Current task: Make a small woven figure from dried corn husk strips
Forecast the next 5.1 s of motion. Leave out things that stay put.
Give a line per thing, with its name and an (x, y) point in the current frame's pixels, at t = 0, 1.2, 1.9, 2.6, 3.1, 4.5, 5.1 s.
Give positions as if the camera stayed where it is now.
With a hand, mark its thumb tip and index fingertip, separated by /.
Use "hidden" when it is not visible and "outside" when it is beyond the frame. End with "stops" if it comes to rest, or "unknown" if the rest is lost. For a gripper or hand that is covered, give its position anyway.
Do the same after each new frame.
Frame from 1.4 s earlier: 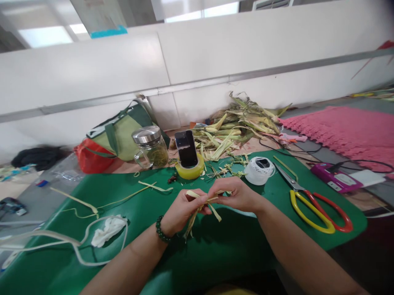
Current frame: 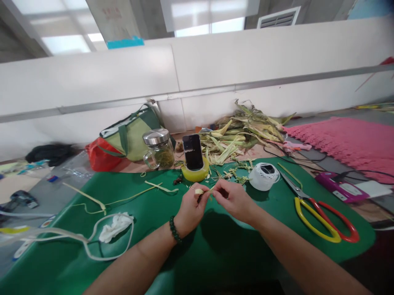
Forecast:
woven corn husk figure: (205, 192) (204, 194) (209, 199) (209, 199) (208, 199) (209, 199) (205, 194)
left hand: (209, 191)/(210, 195) (215, 194)/(211, 196) (218, 197)/(214, 200) (215, 198)/(214, 202) (216, 197)/(214, 201) (219, 201)/(216, 202) (213, 192)/(211, 192)
right hand: (213, 191)/(215, 195) (212, 188)/(210, 183) (219, 191)/(218, 194) (217, 189)/(227, 197) (217, 188)/(216, 186) (217, 198)/(215, 201) (214, 195)/(212, 199)

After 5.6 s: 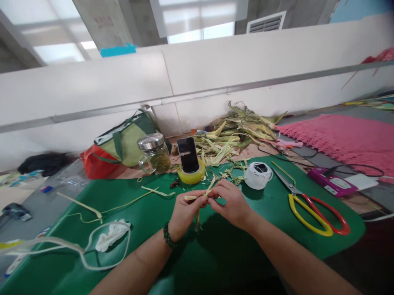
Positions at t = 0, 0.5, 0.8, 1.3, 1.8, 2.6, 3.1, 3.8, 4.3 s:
woven corn husk figure: (202, 196) (205, 196) (208, 199) (203, 195) (201, 195) (201, 196) (202, 196) (208, 203) (191, 190)
left hand: (210, 196)/(210, 193) (211, 198)/(210, 193) (212, 201)/(214, 198) (210, 195)/(205, 195) (205, 192)/(203, 191) (208, 193)/(204, 193) (209, 194)/(204, 193) (217, 200)/(217, 201) (198, 186)/(197, 185)
right hand: (210, 196)/(210, 200) (208, 197)/(208, 200) (212, 203)/(211, 202) (205, 195)/(208, 200) (207, 193)/(204, 194) (205, 194)/(209, 197) (208, 192)/(208, 197) (206, 190)/(211, 194) (232, 177)/(230, 180)

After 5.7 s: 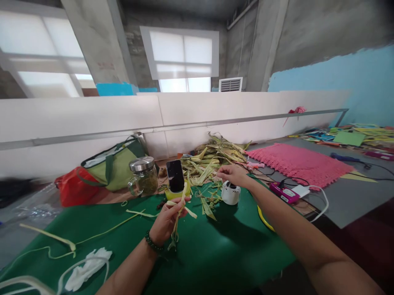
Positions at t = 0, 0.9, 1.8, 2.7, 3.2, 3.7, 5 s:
woven corn husk figure: (182, 205) (202, 194) (210, 191) (178, 205) (187, 211) (183, 212) (181, 211)
left hand: (185, 202)/(189, 199) (209, 190)/(206, 191) (213, 189)/(211, 188) (182, 202)/(181, 204) (192, 209)/(192, 212) (188, 209)/(187, 213) (188, 206)/(186, 208)
right hand: (216, 174)/(219, 179) (235, 160)/(235, 163) (214, 180)/(215, 184) (197, 194)/(200, 201) (188, 205)/(190, 211) (188, 211)/(187, 213) (189, 209)/(190, 211)

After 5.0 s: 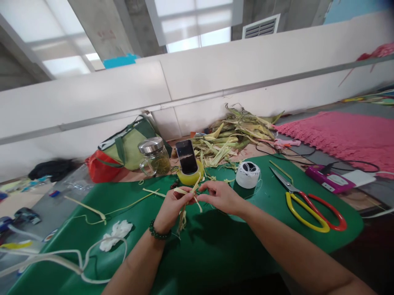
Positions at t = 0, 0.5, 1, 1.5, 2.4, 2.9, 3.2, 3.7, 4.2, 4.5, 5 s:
woven corn husk figure: (190, 196) (200, 210) (186, 192) (182, 193) (186, 195) (183, 192) (190, 204) (189, 198) (186, 191) (191, 198) (187, 191)
left hand: (197, 193)/(196, 193) (207, 212)/(205, 215) (192, 191)/(190, 193) (190, 193)/(188, 196) (194, 196)/(193, 197) (190, 192)/(188, 194) (197, 205)/(196, 207) (193, 199)/(194, 202) (190, 192)/(191, 195) (196, 199)/(198, 203) (192, 190)/(191, 194)
right hand: (199, 194)/(200, 195) (202, 197)/(204, 202) (196, 200)/(197, 208) (248, 149)/(246, 154) (200, 196)/(201, 201) (196, 200)/(197, 206) (197, 191)/(199, 196) (197, 197)/(199, 203) (195, 198)/(198, 205) (196, 197)/(201, 203) (197, 200)/(200, 206)

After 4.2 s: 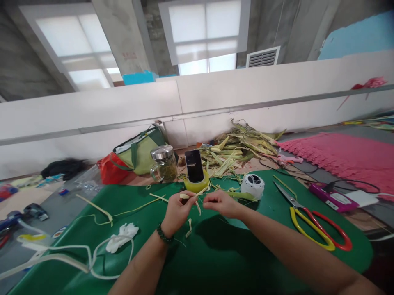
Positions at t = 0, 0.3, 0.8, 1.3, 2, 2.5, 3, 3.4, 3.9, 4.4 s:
woven corn husk figure: (195, 197) (199, 204) (196, 196) (191, 198) (194, 201) (197, 201) (201, 204) (180, 197) (192, 197) (189, 195)
left hand: (199, 198)/(199, 201) (205, 205)/(205, 210) (202, 196)/(199, 200) (197, 192)/(195, 192) (202, 199)/(200, 199) (202, 202)/(200, 205) (201, 203)/(202, 205) (188, 191)/(183, 190) (197, 197)/(193, 195) (195, 194)/(192, 195)
right hand: (202, 205)/(205, 212) (203, 203)/(207, 210) (204, 206)/(206, 213) (212, 192)/(215, 196) (211, 189)/(218, 194) (211, 207)/(210, 216) (206, 216)/(209, 223) (237, 186)/(229, 181) (214, 195)/(202, 177) (225, 185)/(215, 179)

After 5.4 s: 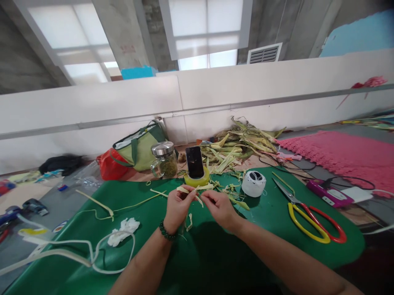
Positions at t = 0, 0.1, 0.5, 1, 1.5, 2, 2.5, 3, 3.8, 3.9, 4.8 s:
woven corn husk figure: (194, 192) (194, 194) (189, 193) (192, 194) (198, 194) (205, 196) (206, 197) (205, 200) (198, 196) stops
left hand: (200, 191)/(197, 192) (199, 194)/(198, 197) (195, 187)/(193, 187) (198, 187)/(194, 187) (206, 193)/(201, 194) (210, 196)/(207, 196) (213, 197)/(211, 193) (211, 196)/(207, 199) (204, 189)/(199, 193) stops
right hand: (202, 198)/(200, 205) (203, 201)/(201, 208) (202, 193)/(202, 200) (204, 197)/(198, 198) (206, 193)/(205, 184) (206, 187)/(211, 192) (207, 185)/(211, 192) (206, 183)/(211, 192) (208, 182)/(203, 195) (205, 187)/(204, 194) (203, 199)/(205, 207)

